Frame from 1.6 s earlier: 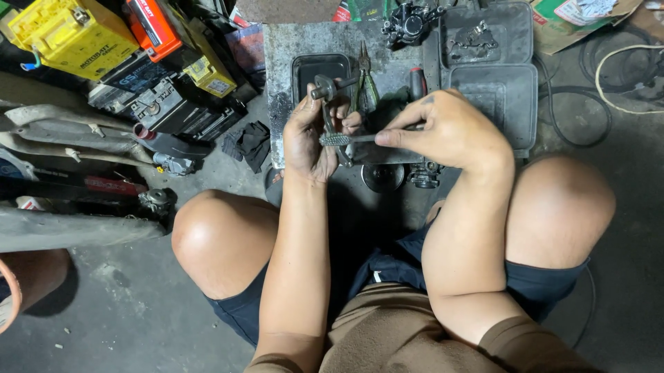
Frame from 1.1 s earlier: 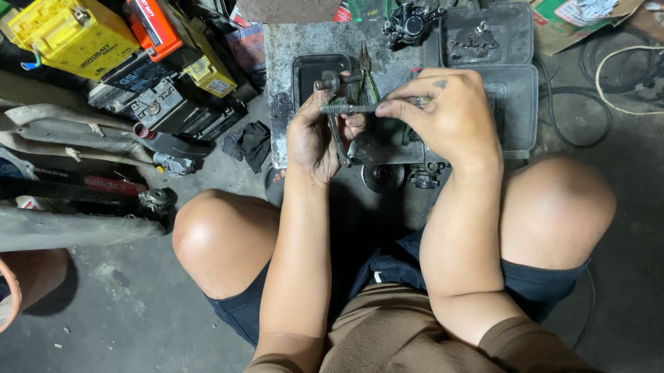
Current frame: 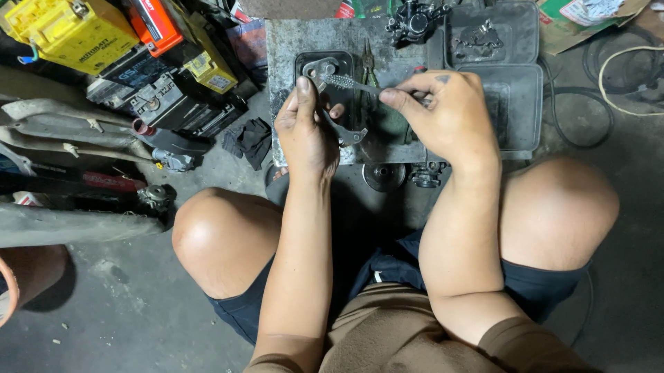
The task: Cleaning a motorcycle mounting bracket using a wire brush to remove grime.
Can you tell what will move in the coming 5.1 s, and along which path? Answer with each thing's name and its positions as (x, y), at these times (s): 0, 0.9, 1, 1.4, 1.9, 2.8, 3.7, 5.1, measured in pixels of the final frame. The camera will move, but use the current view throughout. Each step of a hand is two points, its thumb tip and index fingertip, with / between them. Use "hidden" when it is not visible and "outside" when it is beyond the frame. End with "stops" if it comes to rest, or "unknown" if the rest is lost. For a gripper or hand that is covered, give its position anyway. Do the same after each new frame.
curved metal mounting bracket: (324, 111) (324, 111) (321, 110) (319, 101) (338, 107) (332, 99) (318, 114) (311, 115)
small gray wire brush: (364, 88) (348, 85) (349, 91) (379, 77) (384, 94) (389, 85) (357, 124) (349, 136)
left hand: (298, 82)/(320, 87) (287, 80)/(317, 72) (296, 77)/(310, 89) (297, 77)/(312, 96) (327, 89)/(339, 117) (318, 82)/(337, 106) (299, 90)/(312, 87) (286, 98)/(291, 93)
right hand: (389, 97)/(396, 92) (362, 94)/(369, 101) (369, 100)/(375, 104) (398, 82)/(401, 102) (405, 94)/(408, 103) (410, 89)/(412, 112) (368, 125)/(375, 134) (366, 141)/(369, 137)

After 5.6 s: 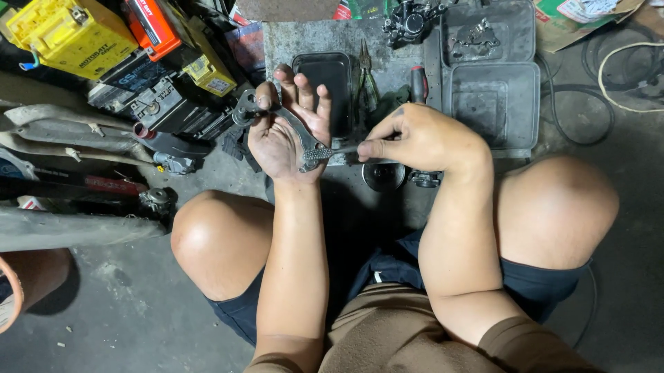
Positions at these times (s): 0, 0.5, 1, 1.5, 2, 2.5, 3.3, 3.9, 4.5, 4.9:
curved metal mounting bracket: (297, 124) (305, 111) (309, 109) (332, 119) (345, 124) (326, 115) (297, 111) (296, 115) (307, 123) (321, 123)
small gray wire brush: (347, 149) (334, 116) (344, 133) (352, 90) (348, 94) (355, 111) (345, 137) (334, 121) (332, 100) (346, 98)
left hand: (266, 111)/(263, 110) (260, 104)/(257, 55) (250, 89)/(268, 57) (285, 91)/(320, 53) (310, 98)/(350, 67) (275, 87)/(309, 48) (233, 102)/(245, 59) (249, 93)/(261, 70) (268, 97)/(281, 77) (278, 101)/(287, 78)
right hand: (364, 154)/(368, 155) (352, 123)/(355, 119) (367, 136)/(364, 140) (369, 102)/(368, 99) (369, 102)/(369, 110) (377, 120)/(379, 111) (363, 143)/(365, 145) (355, 128)/(355, 137) (352, 114)/(348, 109) (368, 109)/(368, 104)

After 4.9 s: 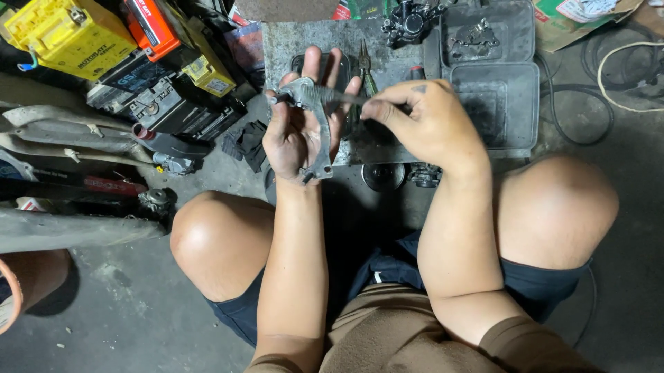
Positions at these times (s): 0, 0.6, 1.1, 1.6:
curved metal mounting bracket: (321, 123) (339, 122) (340, 116) (338, 108)
small gray wire brush: (345, 97) (367, 97) (380, 104) (377, 91)
left hand: (278, 101)/(287, 77) (327, 106)/(333, 84) (356, 123)/(346, 86) (356, 126)/(337, 74)
right hand: (368, 109)/(367, 104) (397, 108)/(393, 106) (399, 107)/(397, 114) (395, 111)/(391, 113)

